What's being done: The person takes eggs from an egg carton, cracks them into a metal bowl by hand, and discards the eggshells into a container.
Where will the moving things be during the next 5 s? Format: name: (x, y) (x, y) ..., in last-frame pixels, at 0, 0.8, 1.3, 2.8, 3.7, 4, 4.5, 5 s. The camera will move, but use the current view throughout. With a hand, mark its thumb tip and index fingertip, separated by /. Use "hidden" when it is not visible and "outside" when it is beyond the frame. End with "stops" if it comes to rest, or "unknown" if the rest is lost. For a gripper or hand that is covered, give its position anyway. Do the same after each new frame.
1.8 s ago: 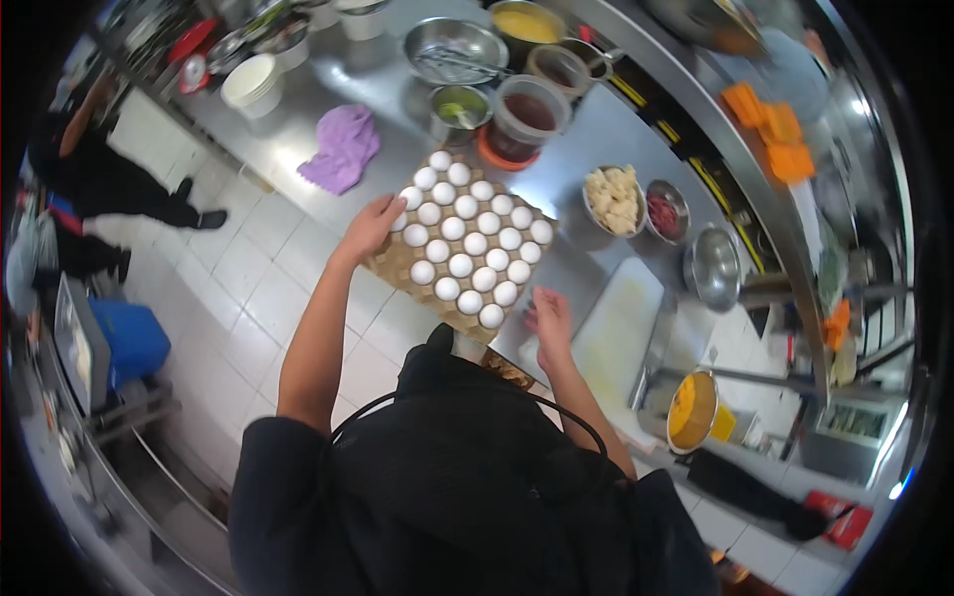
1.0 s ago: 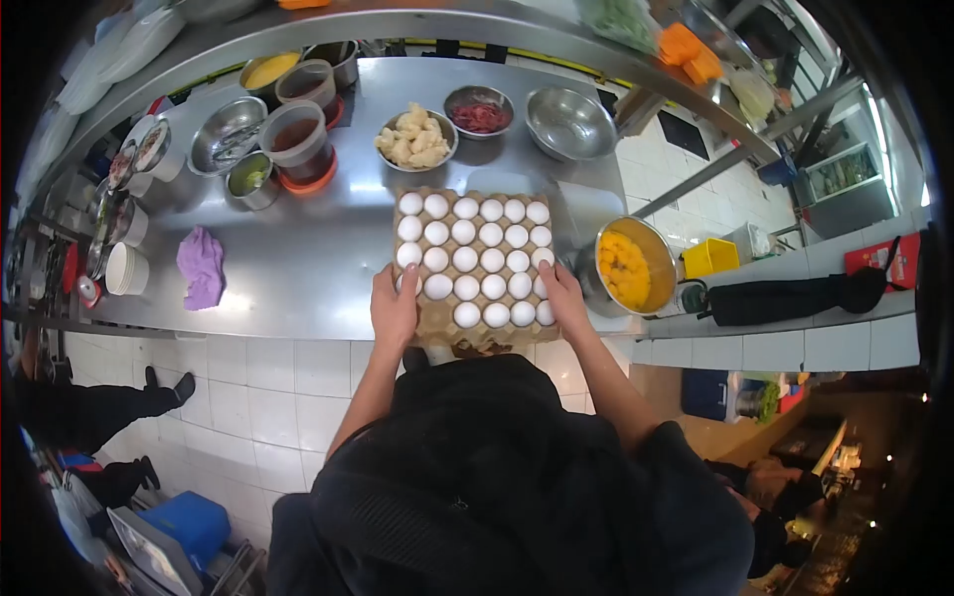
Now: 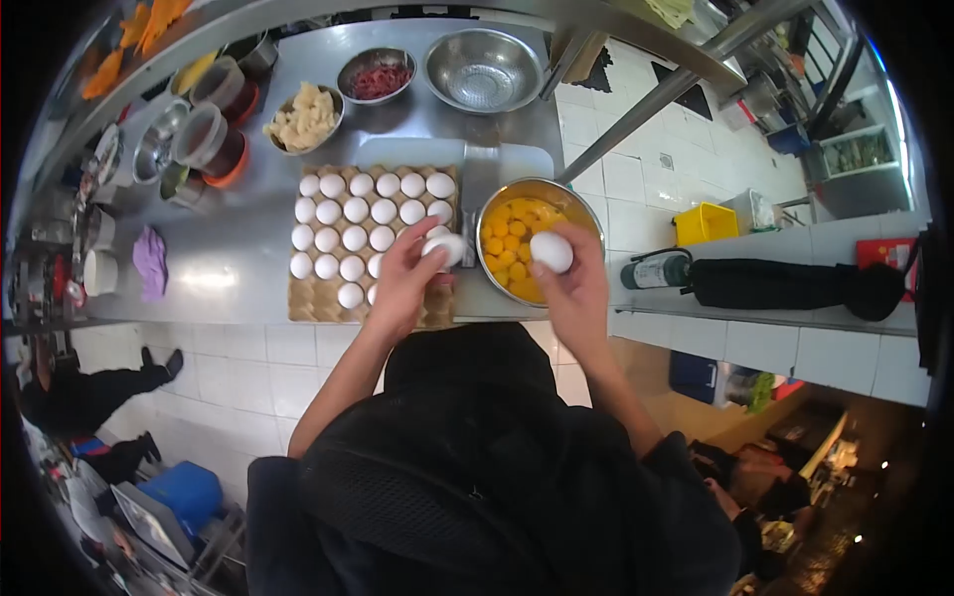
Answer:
white egg: (444, 249) (556, 242) (625, 217) hidden hidden hidden hidden hidden
white egg: (550, 250) (585, 241) (627, 241) (576, 229) hidden hidden hidden hidden
white egg: (440, 185) (440, 185) (440, 185) (543, 247) (445, 269) hidden hidden hidden
white egg: (440, 212) (440, 212) (440, 212) (440, 212) (440, 212) (440, 212) (435, 212) (521, 195)
left hand: (450, 256)/(444, 222) (551, 251)/(550, 218) (631, 236)/(638, 193) (572, 244)/(560, 208) (444, 285)/(439, 248) (440, 288)/(434, 265) (427, 283)/(430, 270) (437, 283)/(439, 263)
right hand: (536, 268)/(552, 230) (567, 245)/(562, 217) (622, 220)/(608, 203) (588, 218)/(574, 209) (603, 200)/(613, 169) (493, 202)/(484, 183) (442, 206)/(426, 203) (532, 200)/(510, 172)

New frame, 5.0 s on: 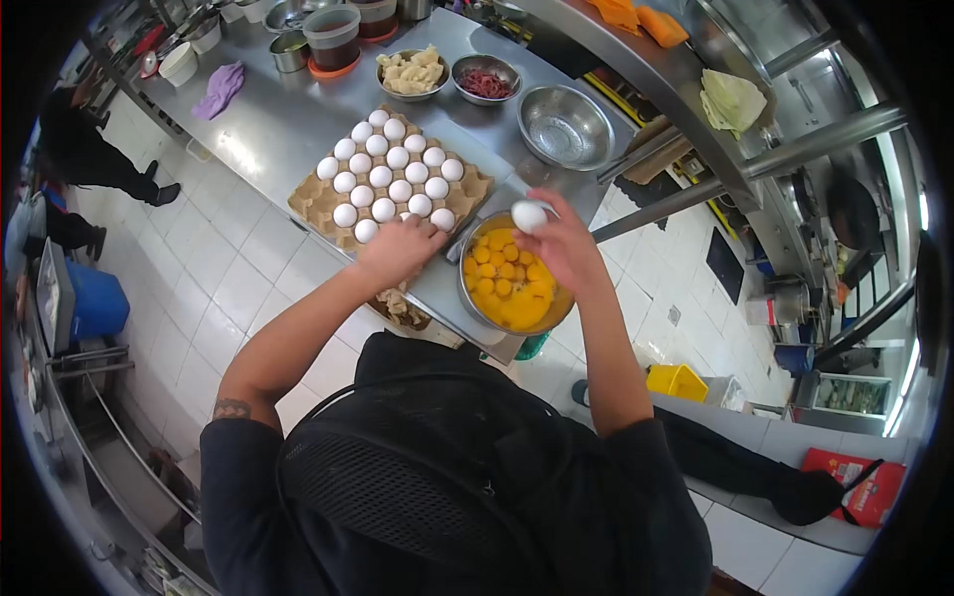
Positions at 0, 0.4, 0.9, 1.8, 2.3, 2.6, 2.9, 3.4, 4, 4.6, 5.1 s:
white egg: hidden (428, 276) (533, 301) (525, 278) (514, 253) (509, 243) (546, 284) (532, 270) (588, 264) hidden hidden
white egg: hidden (448, 239) (548, 286) (551, 269) (634, 289) hidden hidden hidden hidden hidden hidden
white egg: (529, 216) (574, 303) (616, 303) (562, 286) (632, 320) (586, 355) (610, 317) (554, 287) (585, 281) (589, 339) (591, 333)
white egg: (344, 215) (344, 215) (344, 215) (344, 215) (344, 215) (344, 215) (344, 215) (344, 215) (344, 215) (343, 213) (307, 226)
left hand: (419, 249)/(431, 234) (425, 228)/(451, 214) (545, 297)/(552, 264) (524, 270)/(553, 248) (631, 290)/(652, 252) (523, 229)/(524, 217) (534, 293)/(544, 260) (519, 268)/(533, 246) (560, 261)/(595, 242) (383, 234)/(378, 215) (305, 200)/(315, 195)
right hand: (534, 221)/(532, 193) (571, 312)/(581, 283) (601, 314)/(632, 285) (546, 275)/(554, 254) (622, 306)/(646, 301) (596, 338)/(596, 334) (592, 316)/(615, 289) (539, 275)/(544, 256) (568, 270)/(581, 249) (601, 313)/(597, 313) (443, 219)/(451, 198)

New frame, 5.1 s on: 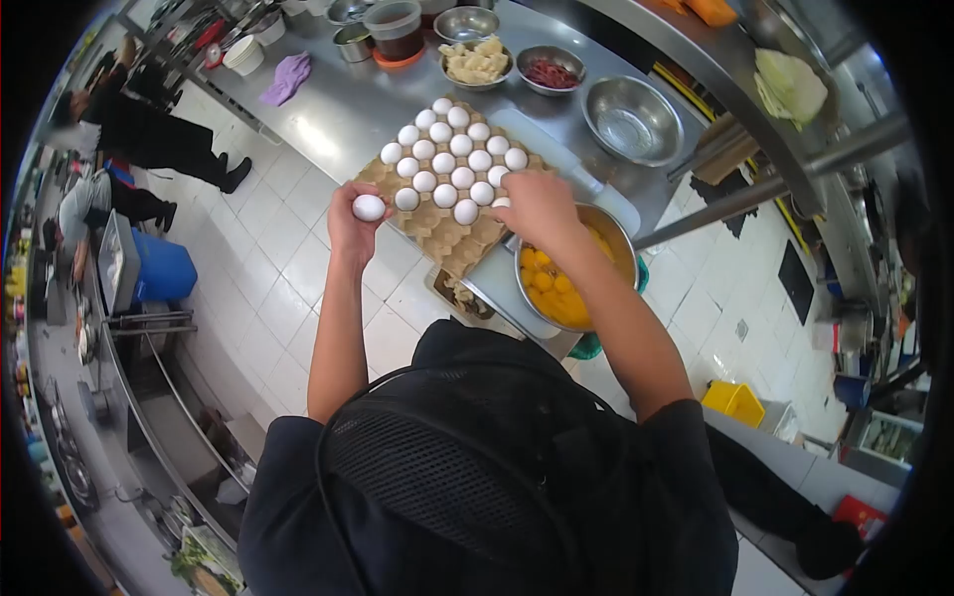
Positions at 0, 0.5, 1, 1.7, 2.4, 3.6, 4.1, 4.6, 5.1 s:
white egg: (648, 338) (650, 330) (653, 320) (625, 307) (619, 292) (691, 331) (666, 340) (623, 305) (613, 291)
white egg: (368, 207) (399, 192) (449, 186) (593, 262) (595, 272) (686, 292) hidden hidden hidden
white egg: (433, 214) (433, 214) (432, 214) (566, 267) (563, 279) (672, 295) (598, 252) (588, 264) (588, 263)
white egg: (501, 207) (504, 175) (649, 289) (644, 263) (619, 263) (690, 310) (671, 309) (616, 261) (609, 266)
left hand: (364, 182)/(374, 178) (407, 197)/(395, 179) (451, 188)/(446, 173) (594, 277)/(598, 244) (587, 274)/(601, 248) (680, 298)/(716, 249) (592, 240)/(604, 234) (594, 276)/(602, 239) (584, 266)/(599, 248)
right hand: (500, 207)/(509, 185) (508, 197)/(516, 170) (633, 288)/(658, 276) (640, 267)/(653, 247) (597, 271)/(623, 243) (687, 308)/(706, 302) (681, 323)/(684, 302) (607, 274)/(635, 244) (595, 270)/(618, 241)

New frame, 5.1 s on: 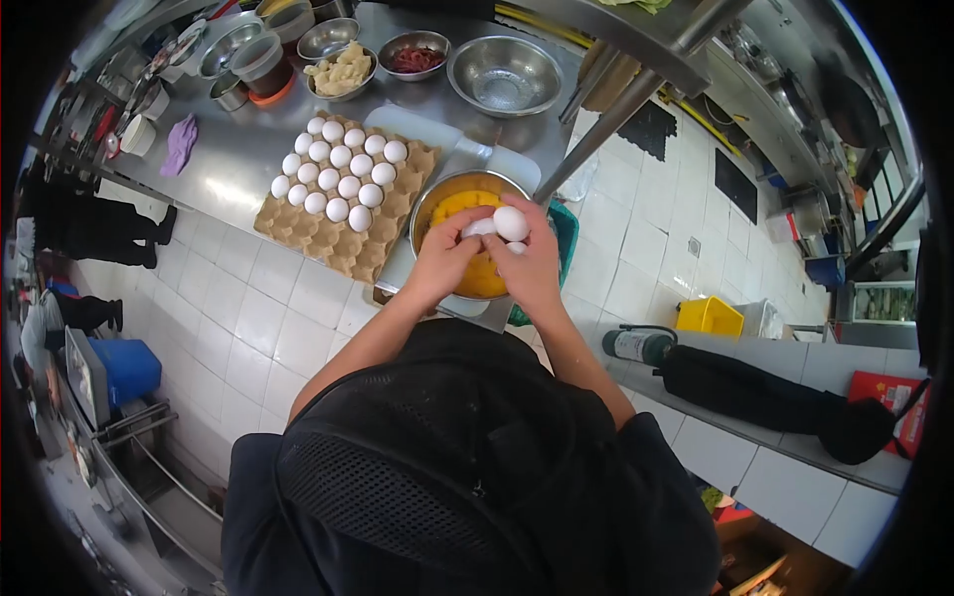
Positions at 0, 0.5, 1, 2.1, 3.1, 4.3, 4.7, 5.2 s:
white egg: (516, 247) (505, 231) (518, 229) (600, 263) (501, 215) (570, 233) hidden hidden
white egg: (510, 223) (500, 211) (509, 205) (503, 206) (472, 219) (359, 218) (356, 218) (290, 284)
white egg: (359, 218) (359, 218) (359, 218) (359, 218) (359, 218) (337, 209) (333, 207) (301, 249)
left hand: (479, 231)/(491, 209) (472, 227)/(488, 208) (478, 223)/(500, 192) (523, 219)/(519, 189) (500, 220)/(505, 194) (361, 222)/(354, 195) (356, 224)/(343, 207) (270, 253)/(294, 232)
right hand: (489, 232)/(505, 196) (484, 225)/(494, 190) (500, 215)/(505, 181) (603, 243)/(603, 227) (512, 202)/(511, 198) (589, 224)/(602, 213) (416, 188)/(417, 169) (361, 204)/(360, 176)

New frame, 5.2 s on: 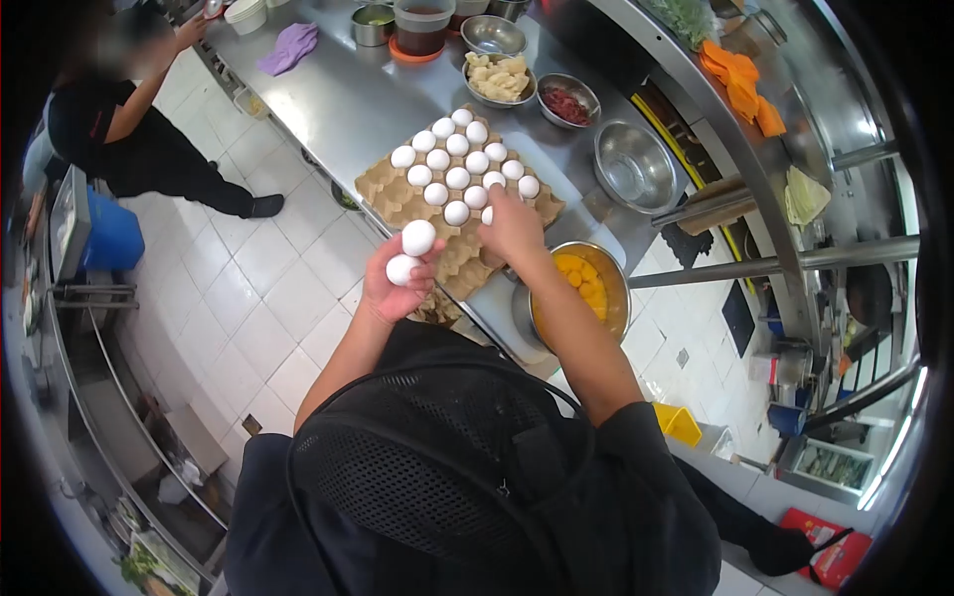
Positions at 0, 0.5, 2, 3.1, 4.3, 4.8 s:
white egg: (402, 270) hidden (600, 294) (592, 277) (584, 290) (522, 237)
white egg: (419, 237) (589, 302) (620, 270) (649, 322) (611, 306) (664, 320)
white egg: (489, 215) (644, 310) (620, 299) hidden hidden hidden
left hand: (394, 228)/(431, 222) (587, 317)/(605, 291) (614, 301)/(636, 288) (618, 273)/(620, 251) (605, 304)/(615, 287) (536, 245)/(544, 211)
right hand: (488, 223)/(498, 196) (639, 317)/(664, 301) (625, 320)/(638, 288) (647, 321)/(652, 298) (631, 297)/(618, 294) (668, 319)/(670, 302)

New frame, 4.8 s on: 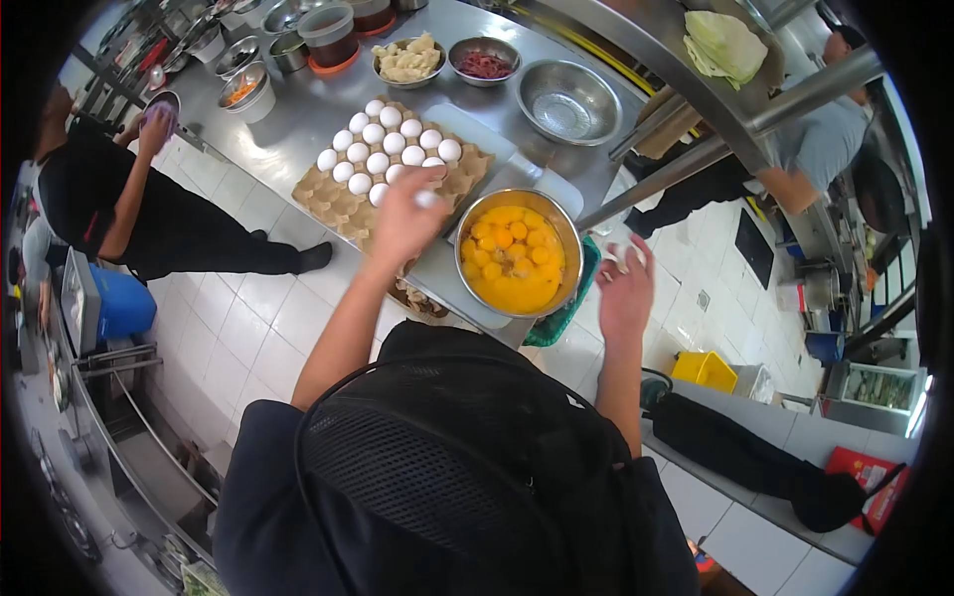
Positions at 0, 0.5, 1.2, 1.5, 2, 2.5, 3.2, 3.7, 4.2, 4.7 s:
white egg: (426, 198) (382, 195) (342, 226) (398, 216) (503, 247) (473, 232) (506, 236) (520, 226) (547, 266) (517, 251)
white egg: (379, 194) (356, 181) (366, 201) (436, 209) (533, 246) (502, 211) (513, 206) (535, 208) (571, 269) (556, 244)
white egg: (434, 165) (434, 165) (429, 169) (510, 155) (559, 242) (540, 241) (536, 238) (595, 244) hidden hidden
left hand: (442, 202)/(443, 166) (386, 197)/(372, 180) (343, 209)/(362, 175) (416, 218)/(435, 180) (529, 260)/(541, 229) (503, 225)/(506, 188) (525, 242)/(537, 220) (546, 242)/(558, 207) (565, 274)/(585, 246) (536, 267)/(546, 230)
right hand: (622, 247)/(624, 229) (531, 198)/(539, 179) (424, 175)/(431, 149) (489, 165)/(514, 133) (563, 258)/(587, 226) (569, 229)/(546, 227) (536, 250)/(544, 223) (584, 260)/(603, 232) (590, 260)/(582, 237) (559, 258)/(587, 221)

